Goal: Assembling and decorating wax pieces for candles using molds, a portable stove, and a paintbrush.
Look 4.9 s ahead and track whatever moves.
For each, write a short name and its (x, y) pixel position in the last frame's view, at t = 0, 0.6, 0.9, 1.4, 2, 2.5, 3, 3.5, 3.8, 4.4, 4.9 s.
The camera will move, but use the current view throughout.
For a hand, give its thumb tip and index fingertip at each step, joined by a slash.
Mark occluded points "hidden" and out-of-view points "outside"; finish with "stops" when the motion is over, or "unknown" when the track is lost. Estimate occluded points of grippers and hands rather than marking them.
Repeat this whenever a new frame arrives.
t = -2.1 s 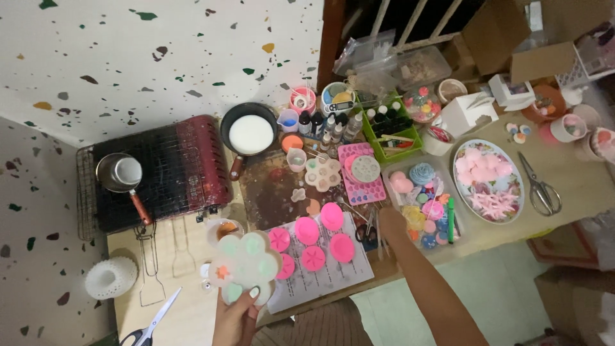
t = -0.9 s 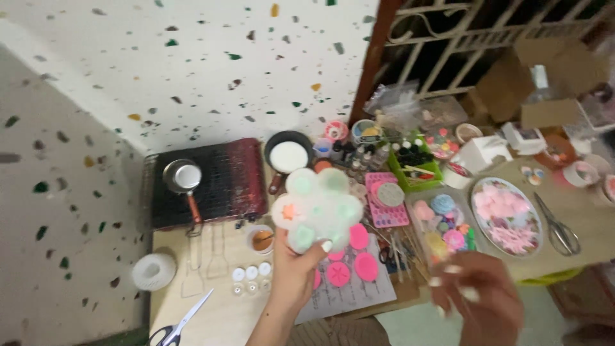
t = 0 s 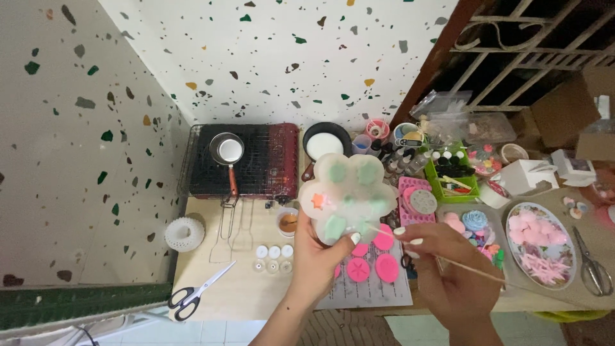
translucent flower-shaped silicone mold with wax pieces: (347, 199) (335, 201) (333, 200) (346, 203) (344, 205) (344, 206) (344, 206) (346, 207) stops
thin wooden stick: (455, 263) (419, 227) (426, 223) (464, 260) (460, 280) (430, 273) (424, 280) (422, 288) (426, 277) (420, 277) (416, 270)
right hand: (419, 242)/(418, 234) (420, 231)/(428, 222) (423, 242)/(452, 201) (440, 254)/(436, 244) (412, 261)/(422, 248) (406, 260)/(414, 249) (393, 260)/(400, 249) (386, 261)/(389, 248) (384, 255)/(394, 243) (385, 255)/(383, 243) (382, 250)/(382, 242)

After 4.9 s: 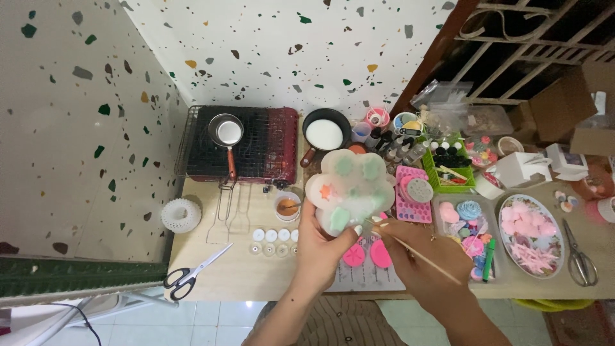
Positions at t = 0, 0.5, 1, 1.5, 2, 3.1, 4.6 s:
thin wooden stick: (417, 254) (417, 256) (416, 252) (415, 241) (419, 260) (410, 259) (489, 224)
right hand: (383, 234)/(385, 225) (383, 236)/(383, 228) (381, 235)/(381, 225) (381, 229)/(381, 218) (383, 231)/(382, 219) (381, 226)/(378, 218) (427, 229)/(422, 226)

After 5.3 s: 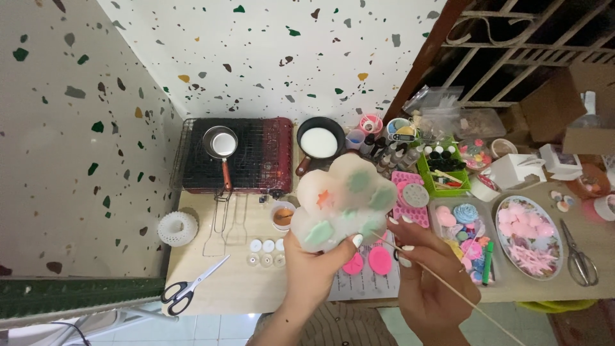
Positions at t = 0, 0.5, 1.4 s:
thin wooden stick: (452, 288) (439, 292) (448, 291)
right hand: (404, 253)/(411, 246) (397, 254)/(403, 246) (388, 247)/(392, 240)

